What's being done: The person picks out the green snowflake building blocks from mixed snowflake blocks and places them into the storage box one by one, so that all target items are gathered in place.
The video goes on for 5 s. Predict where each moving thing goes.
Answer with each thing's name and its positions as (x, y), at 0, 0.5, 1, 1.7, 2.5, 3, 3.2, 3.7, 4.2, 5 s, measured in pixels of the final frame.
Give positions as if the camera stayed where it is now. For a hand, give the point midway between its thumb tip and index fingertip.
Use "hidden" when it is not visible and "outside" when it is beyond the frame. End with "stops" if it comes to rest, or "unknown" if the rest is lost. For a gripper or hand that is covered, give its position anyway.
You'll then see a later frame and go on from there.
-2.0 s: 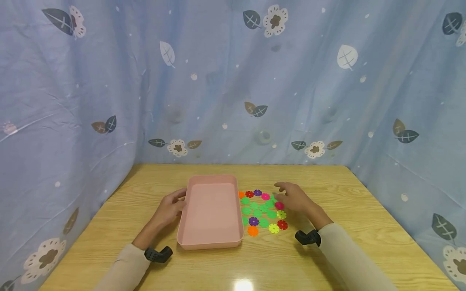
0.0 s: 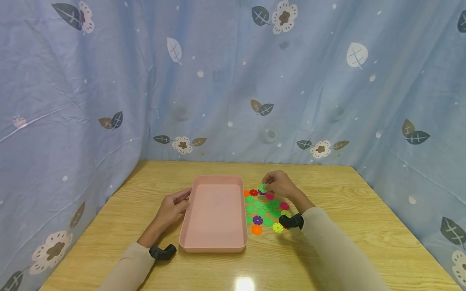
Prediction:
green snowflake block: (263, 188) (238, 186) (223, 190) (207, 197) (199, 201) stops
right hand: (265, 187) (239, 185) (224, 189) (209, 197) (202, 197) (205, 192) (210, 189) (229, 185) (249, 188) (275, 202)

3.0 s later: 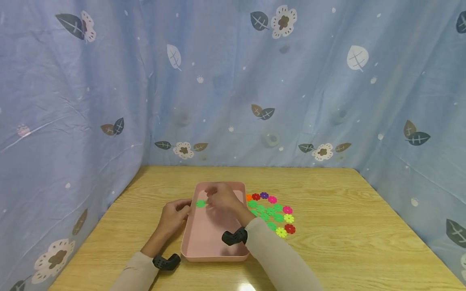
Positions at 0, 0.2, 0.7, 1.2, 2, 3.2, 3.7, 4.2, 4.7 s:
green snowflake block: (278, 208) (278, 208) (278, 208) (278, 208) (277, 208) (278, 206) (275, 202) (265, 200) (252, 198)
right hand: (207, 196) (212, 193) (231, 189) (251, 191) (278, 205) (278, 209) (276, 205) (267, 200) (254, 197)

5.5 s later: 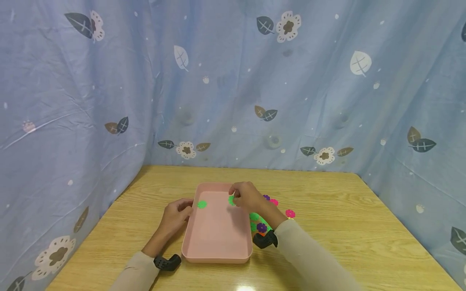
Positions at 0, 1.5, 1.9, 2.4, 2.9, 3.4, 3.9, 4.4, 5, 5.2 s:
green snowflake block: (232, 200) (213, 205) stops
right hand: (233, 198) (215, 203) (215, 203) (215, 201) (225, 195) (240, 191) (252, 194) (254, 203) (256, 206) (256, 207)

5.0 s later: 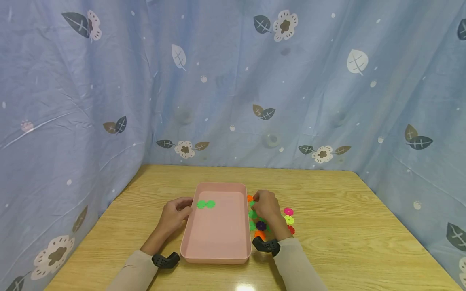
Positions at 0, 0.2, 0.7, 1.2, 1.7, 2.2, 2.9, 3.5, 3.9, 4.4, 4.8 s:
green snowflake block: (253, 205) (253, 204) (252, 203) (250, 195) (241, 192) (230, 194) (223, 202) (220, 207) stops
right hand: (254, 205) (255, 205) (252, 205) (251, 194) (244, 191) (232, 193) (225, 201) (225, 203) (221, 210) (221, 211) (221, 203)

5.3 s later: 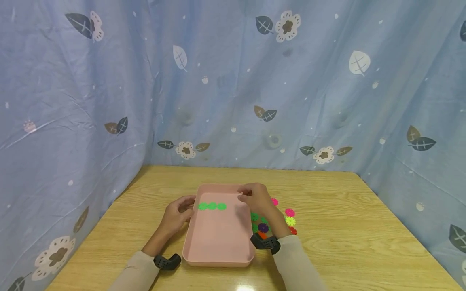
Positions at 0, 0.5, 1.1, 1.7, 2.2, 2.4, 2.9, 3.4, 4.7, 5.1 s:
green snowflake block: (255, 217) (255, 217) (255, 217) (255, 216) (255, 214) (255, 211) (252, 204) (247, 202) (232, 205) (232, 205)
right hand: (239, 195) (247, 197) (254, 209) (253, 220) (257, 216) (257, 212) (252, 204) (248, 201) (238, 206) (236, 205)

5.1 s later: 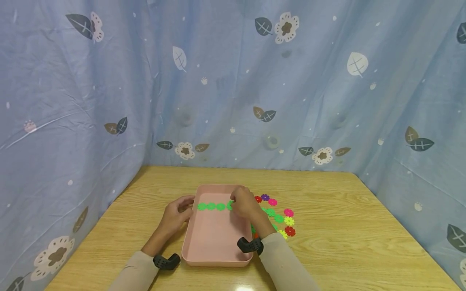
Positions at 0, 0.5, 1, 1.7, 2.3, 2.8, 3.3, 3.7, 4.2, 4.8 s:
right hand: (235, 205) (232, 205) (230, 209) (232, 208) (235, 201) (244, 200) (251, 205) (252, 221) (252, 230) (251, 229)

